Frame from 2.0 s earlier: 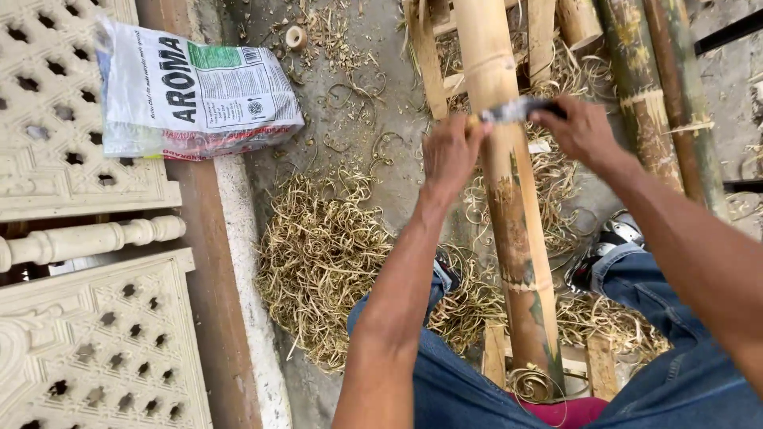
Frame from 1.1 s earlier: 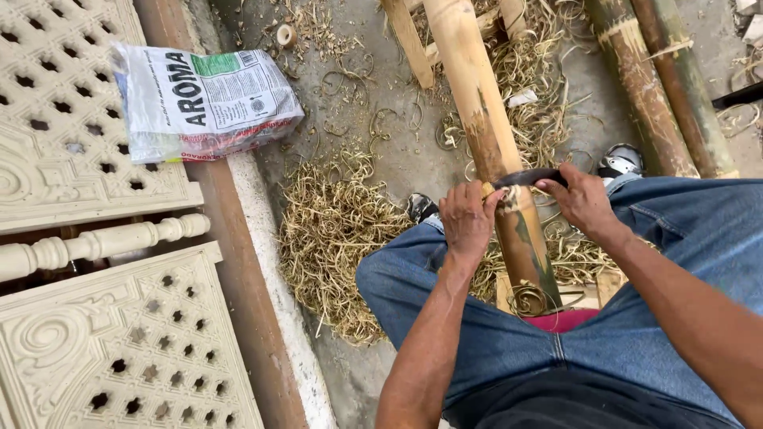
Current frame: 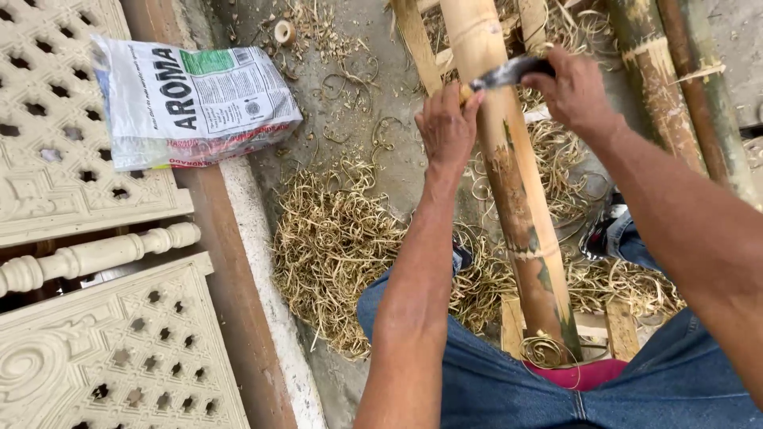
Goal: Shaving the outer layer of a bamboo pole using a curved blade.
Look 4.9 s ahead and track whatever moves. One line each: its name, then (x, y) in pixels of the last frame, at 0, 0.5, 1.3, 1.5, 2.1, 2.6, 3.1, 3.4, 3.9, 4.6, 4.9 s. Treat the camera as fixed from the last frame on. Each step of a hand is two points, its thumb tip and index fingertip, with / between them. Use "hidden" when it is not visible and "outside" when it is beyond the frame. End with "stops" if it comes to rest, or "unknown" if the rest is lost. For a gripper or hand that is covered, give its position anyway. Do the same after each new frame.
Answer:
curved blade with wooden handle: (505, 73) (545, 206) (524, 221) (491, 106) (518, 177) (548, 297) (498, 151) (482, 91) (516, 197) (528, 278) (488, 104)
left hand: (481, 95)/(461, 92) (526, 225)/(502, 215) (504, 239)/(486, 235) (472, 128)/(458, 135) (503, 198)/(480, 195) (534, 314)/(515, 314) (478, 169)/(467, 172) (466, 110)/(447, 109) (499, 216)/(479, 207) (510, 296)/(494, 287) (475, 127)/(460, 129)
right hand: (528, 72)/(544, 78) (564, 211)/(586, 210) (550, 222)/(560, 219) (514, 105)/(524, 109) (537, 182)/(559, 183) (571, 301)/(589, 302) (521, 148)/(528, 152) (503, 86)/(517, 85) (535, 201)/(561, 201) (550, 280)/(561, 272) (512, 106)/(527, 109)

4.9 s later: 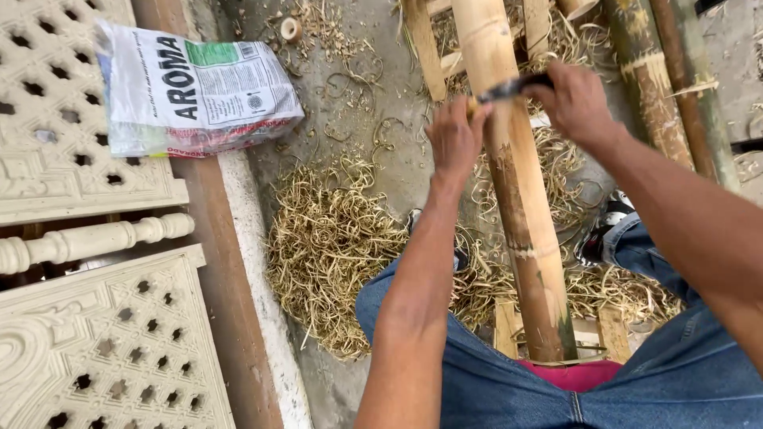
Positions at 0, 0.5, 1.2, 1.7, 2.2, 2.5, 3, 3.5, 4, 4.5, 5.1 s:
curved blade with wooden handle: (505, 88) (527, 118) (574, 334) (566, 240) (561, 235) (574, 283) (570, 249) (521, 265) (400, 256) (395, 236) (446, 210)
pale partly shaved bamboo pole: (509, 145) (509, 145) (509, 145) (509, 145) (509, 145) (509, 145) (509, 145) (509, 145) (514, 83) (518, 75) (533, 83)
left hand: (492, 111)/(475, 114) (510, 138)/(489, 137) (562, 345)/(538, 333) (556, 271)/(536, 262) (551, 267)/(532, 264) (564, 309)/(545, 300) (554, 271)/(533, 265) (484, 309)/(482, 308) (402, 310)/(394, 313) (395, 288)/(387, 295) (426, 276)/(429, 282)
right hand: (530, 90)/(544, 95) (549, 120)/(564, 123) (595, 340)/(606, 335) (590, 243)/(600, 238) (579, 233)/(597, 226) (593, 283)/(596, 276) (594, 245)/(606, 242) (634, 249)/(637, 249) (526, 292)/(577, 280) (531, 291)/(574, 275) (529, 276)/(577, 264)

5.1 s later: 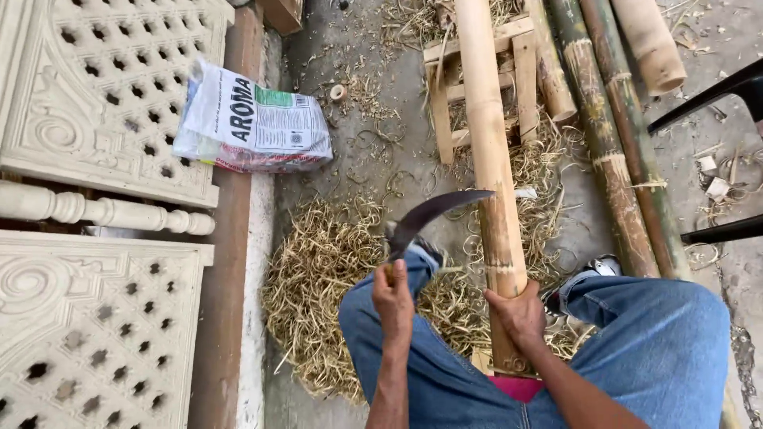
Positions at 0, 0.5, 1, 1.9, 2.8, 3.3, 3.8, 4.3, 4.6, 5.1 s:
curved blade with wooden handle: (420, 216) (480, 221) (480, 142) (514, 291) (484, 173) (510, 258) (506, 333) (474, 167) (487, 226) (504, 346)
pale partly shaved bamboo pole: (490, 150) (482, 216) stops
left hand: (399, 264)/(401, 277) (449, 240)/(437, 243) (463, 153)/(449, 160) (499, 299)/(478, 297) (469, 183)/(454, 182) (493, 267)/(476, 264) (493, 332)/(479, 330) (460, 179)/(447, 182) (470, 236)/(457, 233) (484, 342)/(470, 333)
right hand: (485, 292)/(524, 289) (542, 260)/(565, 252) (495, 150)/(508, 149) (530, 302)/(550, 305) (504, 176)/(512, 181) (527, 266)/(544, 269) (533, 344)/(545, 346) (491, 167)/(505, 171) (504, 229)/(524, 234) (528, 360)/(548, 362)

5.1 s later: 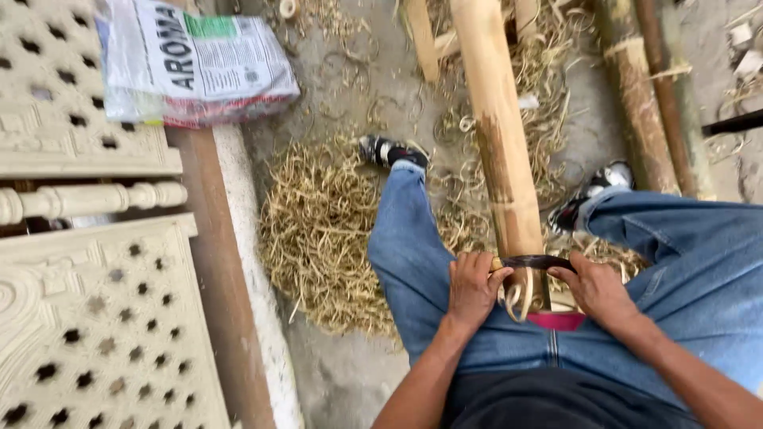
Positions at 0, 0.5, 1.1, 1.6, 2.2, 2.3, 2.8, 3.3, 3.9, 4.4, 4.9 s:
curved blade with wooden handle: (529, 261) (494, 73) (510, 133) (519, 205) (499, 75) (501, 58) (510, 166) (517, 252) (496, 75) (514, 215) (487, 72)
left hand: (511, 264)/(494, 255) (476, 90)/(464, 93) (493, 148)/(473, 143) (500, 222)/(484, 212) (478, 89)/(467, 95) (480, 77)/(466, 79) (491, 180)/(477, 174) (493, 259)/(482, 248) (477, 90)/(466, 87) (489, 224)/(480, 227) (464, 88)/(458, 95)
right hand: (554, 270)/(574, 269) (520, 67)/(522, 72) (530, 139)/(554, 137) (544, 209)/(558, 215) (524, 70)/(534, 71) (526, 60)/(544, 57) (533, 171)/(560, 172) (546, 261)/(567, 262) (519, 73)/(542, 77) (533, 219)/(561, 226) (513, 71)/(535, 74)

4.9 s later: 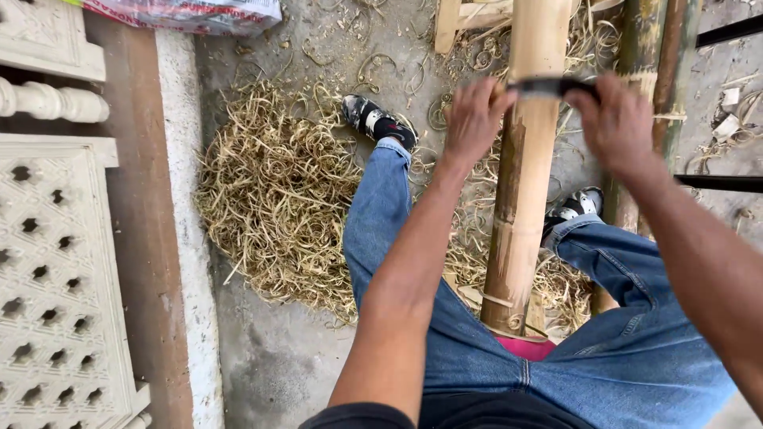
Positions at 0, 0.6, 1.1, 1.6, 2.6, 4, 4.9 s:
curved blade with wooden handle: (542, 86) (545, 183) (523, 238) (565, 25) (540, 245) (523, 298) (549, 251)
left hand: (512, 96)/(498, 101) (514, 191)/(518, 180) (498, 246)/(489, 238) (536, 45)/(512, 34) (518, 246)/(501, 232) (508, 306)/(494, 289) (535, 264)/(515, 251)
right hand: (574, 95)/(594, 106) (573, 192)/(596, 215) (554, 257)/(566, 263) (591, 44)/(614, 44) (567, 249)/(591, 260) (544, 303)/(555, 305) (564, 255)/(579, 256)

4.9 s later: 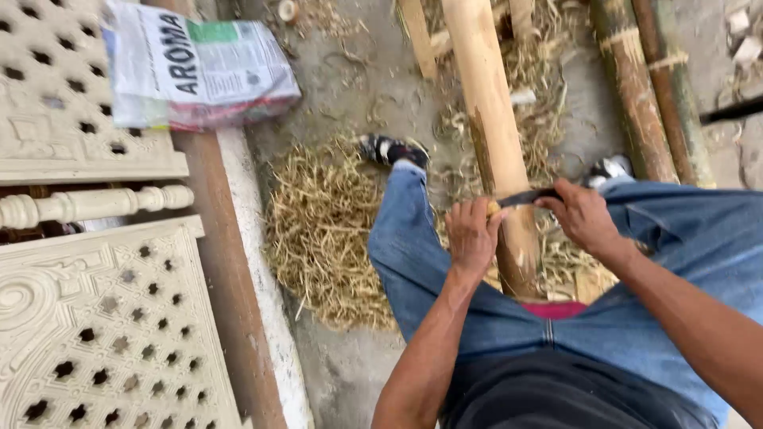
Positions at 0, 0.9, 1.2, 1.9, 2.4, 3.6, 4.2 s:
curved blade with wooden handle: (522, 198) (502, 195) (512, 249) (480, 13) (496, 88) (504, 45) (543, 206)
left hand: (507, 210)/(490, 205) (483, 208)/(470, 201) (488, 257)/(476, 250) (466, 29)/(445, 26) (482, 102)/(461, 96) (490, 62)/(467, 60) (532, 221)/(511, 213)
right hand: (540, 199)/(556, 197) (528, 205)/(542, 208) (538, 250)/(555, 251) (502, 13)/(508, 15) (516, 91)/(533, 94) (523, 47)/(536, 56) (562, 211)/(574, 208)

